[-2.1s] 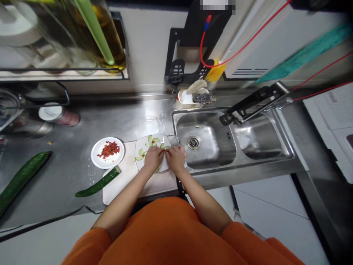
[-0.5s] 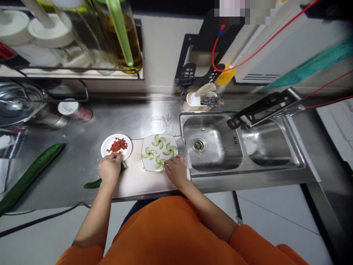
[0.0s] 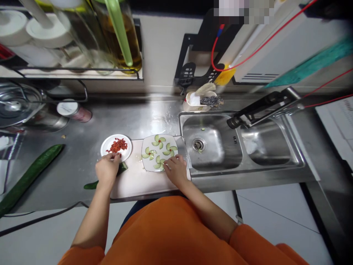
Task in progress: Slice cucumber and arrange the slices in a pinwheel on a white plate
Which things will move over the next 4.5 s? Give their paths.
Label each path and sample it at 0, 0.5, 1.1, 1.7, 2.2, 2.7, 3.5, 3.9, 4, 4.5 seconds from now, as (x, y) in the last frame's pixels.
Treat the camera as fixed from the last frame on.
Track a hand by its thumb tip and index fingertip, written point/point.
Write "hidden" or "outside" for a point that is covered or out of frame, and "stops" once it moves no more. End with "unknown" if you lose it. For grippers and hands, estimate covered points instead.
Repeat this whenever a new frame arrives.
small red berry garnish: (115, 155) hidden hidden hidden (160, 163) stops
left hand: (117, 155)/(116, 155) (153, 163)/(155, 163) (158, 164)/(159, 167) (159, 164)/(160, 165) (156, 164)/(157, 166) (147, 163)/(147, 163) (148, 165)/(145, 163) (148, 165)/(147, 161) stops
right hand: (165, 163)/(164, 164) (165, 162)/(164, 163) (162, 164)/(162, 166) (162, 165)/(161, 166) (164, 164)/(163, 165) (167, 164)/(165, 164) (177, 162)/(176, 153) (178, 161)/(176, 153) (178, 161)/(176, 153) (180, 163)/(176, 154)

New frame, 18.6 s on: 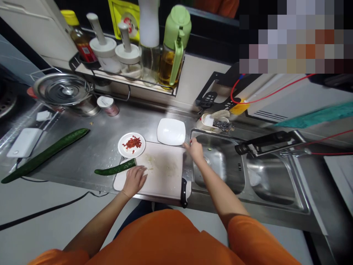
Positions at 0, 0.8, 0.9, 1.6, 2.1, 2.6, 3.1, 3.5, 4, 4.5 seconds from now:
partly cut cucumber: (116, 169) (153, 176) (153, 177) (158, 168) (163, 169) stops
black-handled kitchen knife: (186, 177) (184, 169) (182, 170) (174, 170) (172, 165) (170, 165) (169, 172) stops
left hand: (144, 175)/(145, 169) (165, 179)/(167, 171) (166, 178)/(168, 169) (158, 168)/(160, 163) (163, 172)/(165, 166) stops
right hand: (185, 144)/(190, 143) (185, 186)/(184, 178) (184, 188)/(183, 179) (178, 188)/(176, 180) (176, 179)/(174, 175) (177, 183)/(173, 172) (179, 193)/(173, 183) (180, 193)/(173, 184) (180, 192)/(173, 189) (178, 190)/(173, 186)

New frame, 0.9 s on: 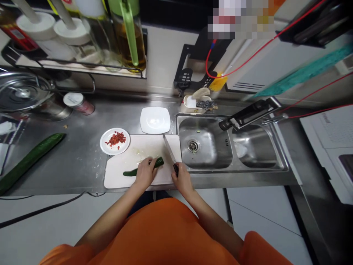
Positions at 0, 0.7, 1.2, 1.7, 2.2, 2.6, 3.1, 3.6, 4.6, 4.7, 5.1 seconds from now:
partly cut cucumber: (143, 168) (147, 159) (153, 158) (152, 157) (152, 159) (152, 158) stops
black-handled kitchen knife: (172, 156) (163, 157) (161, 153) (159, 153) (158, 160) (158, 160) (158, 160) (158, 158) (156, 155) (155, 155) (159, 155)
left hand: (157, 166)/(158, 158) (148, 159)/(149, 154) (153, 161)/(155, 156) (150, 162)/(154, 155) stops
right hand: (176, 172)/(174, 164) (169, 173)/(168, 166) (167, 165)/(165, 162) (168, 169)/(163, 159) (170, 178)/(164, 170) (171, 178)/(164, 170) (171, 177)/(165, 175) (169, 175)/(164, 172) (165, 169)/(161, 167) (164, 169)/(160, 167) (169, 172)/(163, 169)

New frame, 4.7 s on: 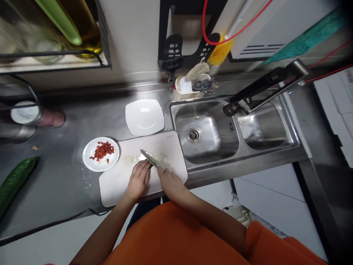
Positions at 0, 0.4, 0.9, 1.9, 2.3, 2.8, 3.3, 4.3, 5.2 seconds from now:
black-handled kitchen knife: (152, 160) (157, 160) (158, 168) (156, 164) (155, 162) (155, 160) (159, 168) (156, 166) (154, 163)
right hand: (165, 174)/(161, 172) (171, 178)/(164, 174) (176, 187)/(169, 185) (172, 183)/(165, 180) (169, 179)/(163, 177) (170, 178)/(163, 174) (176, 187)/(168, 185) (173, 185)/(166, 182) (169, 179)/(163, 177)

